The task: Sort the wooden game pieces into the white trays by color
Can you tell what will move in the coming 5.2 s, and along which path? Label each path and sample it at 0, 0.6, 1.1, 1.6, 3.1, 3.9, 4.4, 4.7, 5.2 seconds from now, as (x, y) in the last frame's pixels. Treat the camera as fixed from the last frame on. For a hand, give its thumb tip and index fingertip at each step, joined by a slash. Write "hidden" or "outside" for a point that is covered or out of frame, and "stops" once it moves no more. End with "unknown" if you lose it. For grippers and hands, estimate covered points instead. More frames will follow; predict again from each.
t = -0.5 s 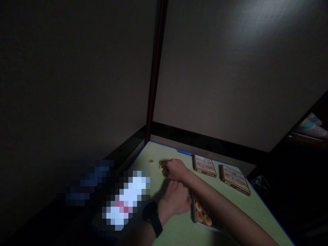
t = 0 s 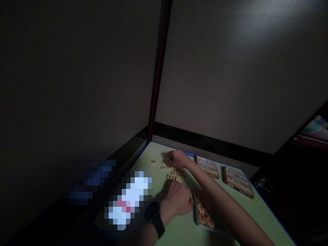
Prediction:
round wooden chess piece: (170, 159) (178, 161) (189, 164) (184, 168) hidden (187, 171) (187, 171) hidden hidden
round wooden chess piece: hidden hidden hidden hidden (184, 171) (221, 189) (207, 178) hidden hidden
left hand: (191, 198)/(186, 197) (190, 197)/(186, 196) (193, 198)/(192, 200) (193, 203)/(190, 203) (193, 203)/(189, 204) (187, 191)/(187, 196) (182, 174)/(179, 179) (213, 222)/(208, 222) (218, 232)/(211, 229)
right hand: (169, 161)/(167, 159) (180, 164)/(175, 162) (191, 169)/(187, 171) (188, 173)/(181, 171) (186, 176)/(181, 174) (221, 193)/(216, 189) (207, 181)/(203, 181) (189, 178)/(187, 179) (186, 183)/(182, 183)

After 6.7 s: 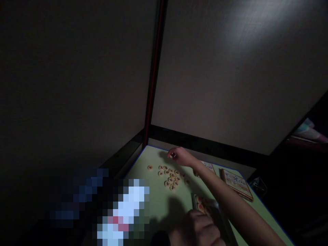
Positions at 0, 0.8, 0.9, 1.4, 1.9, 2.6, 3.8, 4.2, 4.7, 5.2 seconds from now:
round wooden chess piece: hidden hidden hidden (210, 186) (220, 187) (216, 192) hidden hidden hidden hidden
left hand: outside/(214, 245) (216, 241)/(212, 242) (215, 236)/(211, 238) (206, 176)/(206, 184) (211, 190)/(210, 184) (210, 188)/(208, 186) (206, 210)/(201, 201) (210, 217)/(202, 203) stops
right hand: (175, 159)/(167, 158) (175, 179)/(174, 177) (176, 178)/(174, 177) (213, 192)/(209, 184) (223, 193)/(220, 186) (219, 198)/(214, 192) (210, 206)/(208, 204) (211, 208)/(209, 203) (213, 209)/(210, 201) (213, 206)/(210, 201)

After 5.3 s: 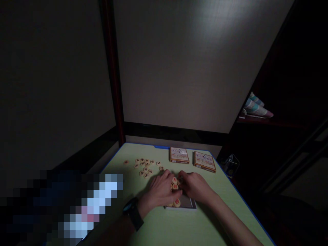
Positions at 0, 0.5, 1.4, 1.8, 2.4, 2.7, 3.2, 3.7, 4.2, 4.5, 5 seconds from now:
round wooden chess piece: (127, 162) (127, 162) (127, 162) (127, 162) (127, 162) (133, 162) (145, 162) (158, 163) (156, 174) (159, 177) (159, 179)
left hand: (179, 192)/(174, 183) (179, 191)/(175, 183) (178, 190)/(174, 183) (179, 190)/(175, 184) (153, 159)/(156, 154) (124, 163)/(127, 161) (126, 163)/(130, 162) (156, 165)/(160, 164) (158, 180)/(157, 174) (160, 184)/(160, 178) (158, 184)/(161, 180)
right hand: (184, 184)/(181, 180) (185, 185)/(181, 181) (184, 184)/(181, 180) (184, 184)/(181, 180) (186, 182)/(181, 177) (187, 172)/(183, 169) (187, 170)/(184, 169) (187, 169)/(184, 168) (180, 166)/(177, 166) (162, 169)/(160, 169) (161, 163)/(159, 162)

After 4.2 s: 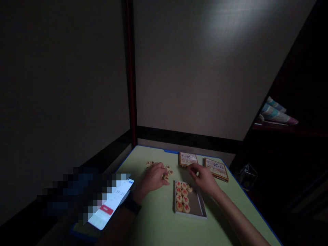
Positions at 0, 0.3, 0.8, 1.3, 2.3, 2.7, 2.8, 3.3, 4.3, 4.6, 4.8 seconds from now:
round wooden chess piece: (166, 178) (168, 181) (168, 182) (168, 184) (174, 177) (177, 174) (178, 173) (179, 173) (180, 174) hidden hidden
round wooden chess piece: hidden hidden hidden hidden (180, 160) (182, 173) (187, 170) (181, 177) (188, 176) (183, 180) (183, 180)
left hand: (168, 183)/(167, 177) (170, 188)/(170, 181) (168, 187)/(171, 184) (167, 189)/(171, 185) (174, 176)/(176, 173) (180, 171)/(182, 174) (179, 170)/(179, 173) (179, 173)/(179, 173) (181, 175)/(181, 171) (183, 180)/(180, 175) (184, 182)/(181, 176)
right hand: (190, 171)/(187, 171) (172, 173)/(170, 172) (170, 167)/(168, 166) (160, 161)/(157, 160) (180, 163)/(177, 158) (184, 177)/(180, 168) (187, 173)/(185, 167) (179, 180)/(178, 174) (185, 179)/(183, 170) (182, 183)/(178, 177) (181, 183)/(178, 178)

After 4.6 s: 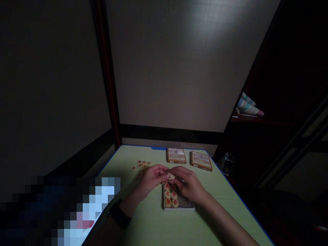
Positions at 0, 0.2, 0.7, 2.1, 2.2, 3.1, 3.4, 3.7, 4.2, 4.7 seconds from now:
round wooden chess piece: (171, 176) (170, 177) hidden (154, 163) (154, 163) hidden hidden hidden hidden hidden
round wooden chess piece: hidden hidden hidden hidden hidden hidden hidden hidden (160, 163) (167, 169)
left hand: (171, 177)/(168, 172) (171, 178)/(169, 173) (171, 181)/(168, 173) (172, 188)/(173, 194) (175, 190)/(175, 194) (180, 204)/(177, 207) (181, 204)/(178, 207) (180, 204)/(178, 207) (156, 163)/(158, 166) (166, 169)/(166, 166)
right hand: (170, 180)/(166, 174) (169, 180)/(166, 175) (172, 183)/(164, 177) (155, 168)/(152, 166) (155, 167)/(152, 165) (154, 172)/(149, 172) (150, 172)/(146, 173) (147, 178)/(143, 182) (161, 168)/(159, 162) (169, 171)/(167, 164)

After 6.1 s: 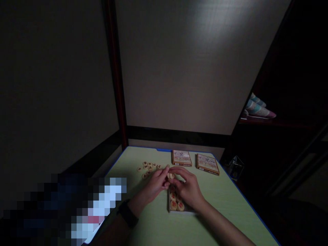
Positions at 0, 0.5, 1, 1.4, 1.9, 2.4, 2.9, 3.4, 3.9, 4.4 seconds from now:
round wooden chess piece: (171, 176) (172, 173) (173, 174) (187, 185) (185, 186) (184, 187) (183, 187) hidden hidden hidden
left hand: (171, 167)/(170, 177) (172, 169)/(171, 175) (172, 170)/(172, 177) (170, 173)/(173, 176) (169, 177)/(173, 178) (169, 176)/(172, 177) (147, 164)/(148, 166) (141, 169)/(144, 167) (136, 171)/(140, 169) (137, 172)/(142, 170)
right hand: (171, 177)/(167, 174) (173, 176)/(170, 170) (173, 176)/(172, 170) (191, 186)/(188, 184) (191, 188)/(189, 190) (189, 185)/(186, 182) (188, 178)/(182, 175) (158, 170)/(156, 164) (152, 163)/(148, 162) (164, 165)/(158, 164)

